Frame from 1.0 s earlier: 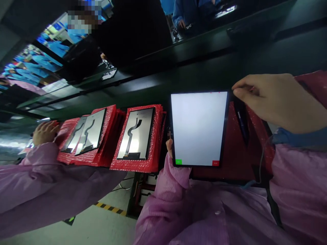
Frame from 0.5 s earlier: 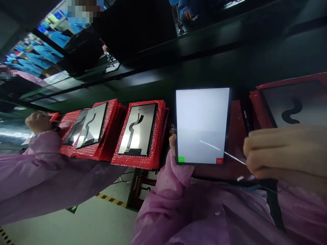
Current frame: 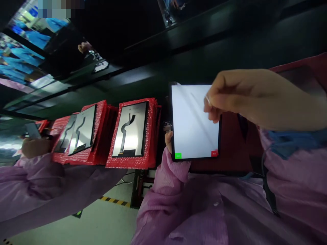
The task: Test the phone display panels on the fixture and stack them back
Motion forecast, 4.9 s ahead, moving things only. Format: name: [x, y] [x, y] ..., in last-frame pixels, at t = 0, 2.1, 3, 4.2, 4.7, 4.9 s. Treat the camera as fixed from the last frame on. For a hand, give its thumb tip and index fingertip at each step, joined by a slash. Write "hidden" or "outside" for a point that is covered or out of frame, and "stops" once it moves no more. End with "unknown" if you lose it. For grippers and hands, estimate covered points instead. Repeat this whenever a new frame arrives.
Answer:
display panel with black flex cable: [196, 122] [197, 124] [215, 125] [215, 128] [212, 129] [212, 129]
clear protective film: [194, 109] [198, 124] hidden hidden hidden hidden
right hand: [205, 100]/[215, 110] [199, 88]/[203, 69] [213, 95]/[209, 73] [222, 102]/[224, 82] [190, 125]/[198, 126] [190, 124]/[194, 124]

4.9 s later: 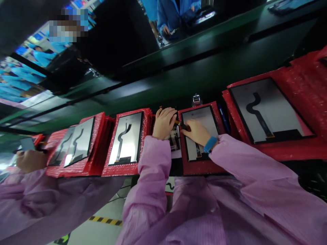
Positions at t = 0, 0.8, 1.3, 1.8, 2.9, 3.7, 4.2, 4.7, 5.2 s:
display panel with black flex cable: [201, 133] [201, 133] [201, 133] [201, 133] [178, 138] [126, 137] stops
red bubble-wrap sleeve: [202, 139] [202, 139] [202, 139] [202, 139] [178, 143] [128, 144] [123, 145] stops
orange test ribbon cable: [177, 122] [177, 131] [180, 131] [165, 115] stops
left hand: [174, 116]/[177, 114] [178, 126]/[173, 134] [180, 126]/[174, 134] [189, 130]/[188, 125] [161, 147]/[158, 153] [109, 148]/[107, 149] [131, 165]/[126, 157] [195, 163]/[198, 156] [195, 162]/[198, 156]

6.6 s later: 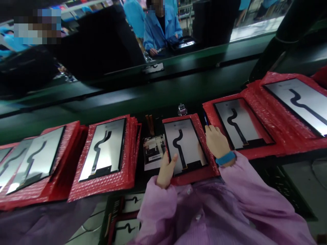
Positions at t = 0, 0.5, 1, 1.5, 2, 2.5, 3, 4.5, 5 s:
red bubble-wrap sleeve: [186, 150] [188, 144] stops
blue marker pen: [207, 122] [209, 131] [240, 153] [202, 155] [210, 156] [281, 137] [276, 137] [202, 150] [206, 129]
blue pen cap: hidden [204, 145] [187, 184] [177, 161] [177, 160] [178, 161] [175, 161] [191, 164] [204, 140]
left hand: [177, 153]/[173, 148] [174, 156]/[171, 149] [189, 186]/[186, 200] [179, 160]/[182, 161] [179, 161]/[181, 162] [179, 162]/[180, 158] [177, 162]/[173, 158] [196, 171]/[186, 151] [187, 164]/[183, 150]
right hand: [209, 134]/[205, 129] [202, 138]/[203, 140] [230, 158]/[226, 164] [191, 152]/[197, 160] [200, 151]/[202, 157] [260, 130]/[265, 137] [258, 133]/[262, 141] [191, 152]/[187, 158] [202, 164]/[198, 149]

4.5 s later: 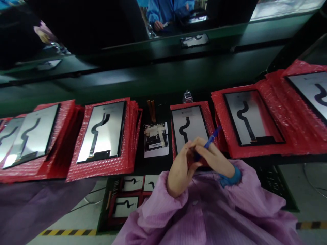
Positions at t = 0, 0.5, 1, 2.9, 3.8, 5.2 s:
blue marker pen: [208, 143] [211, 120] stops
blue pen cap: [198, 157] [214, 130] stops
orange test ribbon cable: [153, 110] [153, 110] [153, 110] [166, 108] [170, 119] [171, 121]
left hand: [200, 163]/[191, 142] [189, 155]/[186, 141] [185, 146]/[185, 132] [163, 110]/[165, 112] [169, 120]/[171, 121] [171, 121]/[171, 123]
right hand: [197, 144]/[191, 150] [205, 156]/[202, 141] [203, 149]/[199, 138] unknown

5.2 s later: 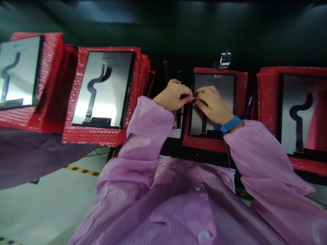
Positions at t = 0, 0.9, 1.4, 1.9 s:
orange test ribbon cable: [191, 97] [179, 91] stops
left hand: [191, 98]/[191, 101] [157, 94]/[163, 97] [174, 123]/[180, 116] [195, 132]/[197, 121]
right hand: [196, 101]/[196, 105] [217, 116]/[218, 102] [225, 141]/[227, 128] [227, 137]/[234, 124]

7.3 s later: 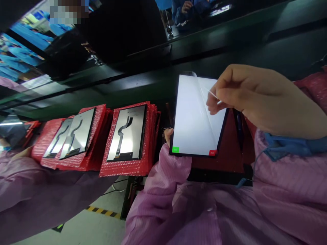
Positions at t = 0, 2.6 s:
display panel with black flex cable: [199, 116] [206, 128]
clear protective film: [203, 103] [206, 128]
left hand: [170, 126]/[184, 118] [207, 126]/[216, 119]
right hand: [213, 90]/[221, 100] [206, 90]/[209, 89]

